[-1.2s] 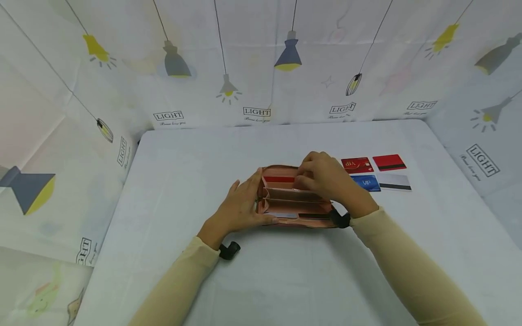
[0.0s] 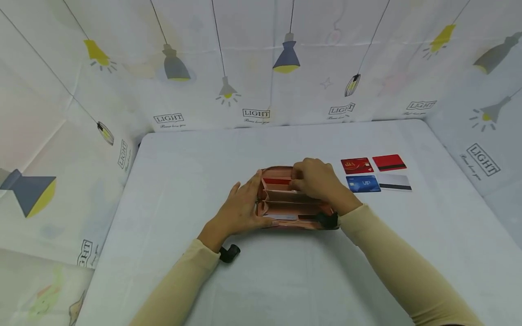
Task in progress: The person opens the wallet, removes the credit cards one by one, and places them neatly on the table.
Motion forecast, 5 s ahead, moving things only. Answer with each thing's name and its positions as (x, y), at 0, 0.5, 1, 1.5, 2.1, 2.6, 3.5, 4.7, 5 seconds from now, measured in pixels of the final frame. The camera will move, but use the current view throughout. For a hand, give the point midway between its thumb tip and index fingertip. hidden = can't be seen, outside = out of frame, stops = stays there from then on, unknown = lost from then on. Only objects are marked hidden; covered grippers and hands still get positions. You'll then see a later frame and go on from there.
red card with black stripe: (279, 181) (279, 181) (280, 178) (281, 179) (290, 165) (316, 156) (364, 169) (373, 204) (372, 205)
right hand: (297, 184) (298, 185) (303, 181) (301, 181) (311, 170) (340, 158) (385, 170) (389, 191) (387, 194)

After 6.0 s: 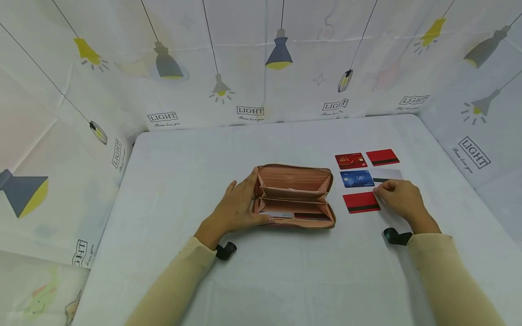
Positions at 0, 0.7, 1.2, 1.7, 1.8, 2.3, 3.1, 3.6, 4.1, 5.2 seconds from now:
pink zip wallet: (293, 195) (293, 195) (294, 190) (293, 189) (293, 189) (293, 189) (292, 185) stops
silver card with black stripe: (277, 215) (277, 215) (277, 215) (277, 215) (277, 215) (277, 215) (274, 198) (275, 196) (276, 195) (330, 159)
right hand: (380, 191) (379, 184) (348, 182) (300, 206) (297, 206) (295, 204) (295, 199) (297, 196) (295, 198) (356, 165)

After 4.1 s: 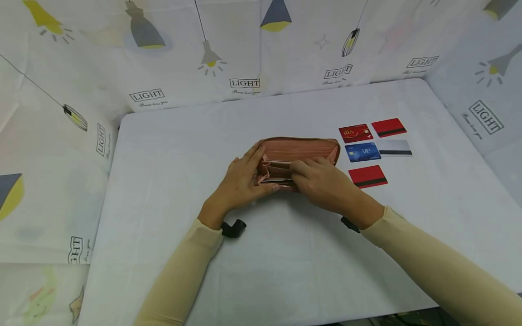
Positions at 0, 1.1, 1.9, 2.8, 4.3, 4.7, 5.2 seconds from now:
silver card with black stripe: (281, 180) (341, 139) (393, 130) (409, 128) (414, 172) stops
right hand: (299, 180) (366, 142) (414, 133) (431, 134) (430, 160) stops

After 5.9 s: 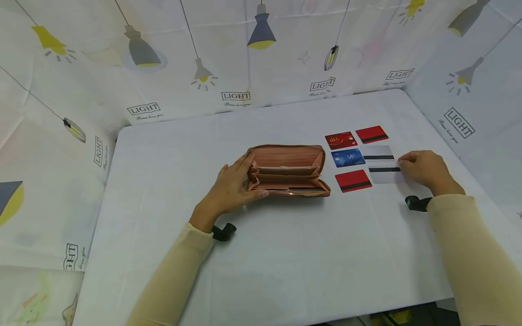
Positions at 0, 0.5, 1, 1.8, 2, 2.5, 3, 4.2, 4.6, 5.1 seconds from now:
right hand: (405, 163) (379, 149) (330, 179) (318, 185) (316, 189) (316, 184) (314, 183) (304, 182) (301, 180) (300, 178)

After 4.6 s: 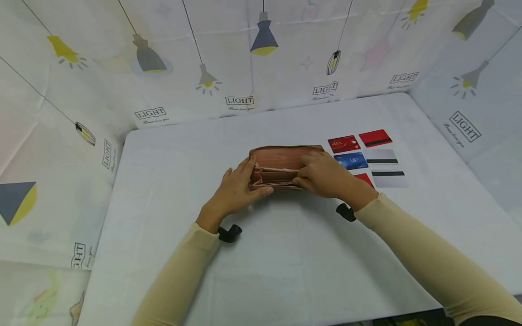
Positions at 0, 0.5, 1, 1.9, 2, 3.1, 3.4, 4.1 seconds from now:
dark red VIP card: hidden hidden (297, 184) (295, 187) (295, 187) (311, 169) (333, 146) (403, 151)
right hand: (302, 183) (302, 181) (303, 181) (304, 185) (304, 185) (318, 168) (348, 148) (415, 153)

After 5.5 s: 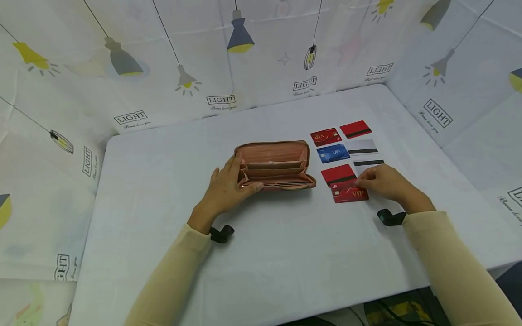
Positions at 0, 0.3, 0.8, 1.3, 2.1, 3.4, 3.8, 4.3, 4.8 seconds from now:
right hand: (359, 183) (358, 184) (353, 182) (346, 174) (320, 167) (273, 178) (273, 175) (275, 171) (278, 165)

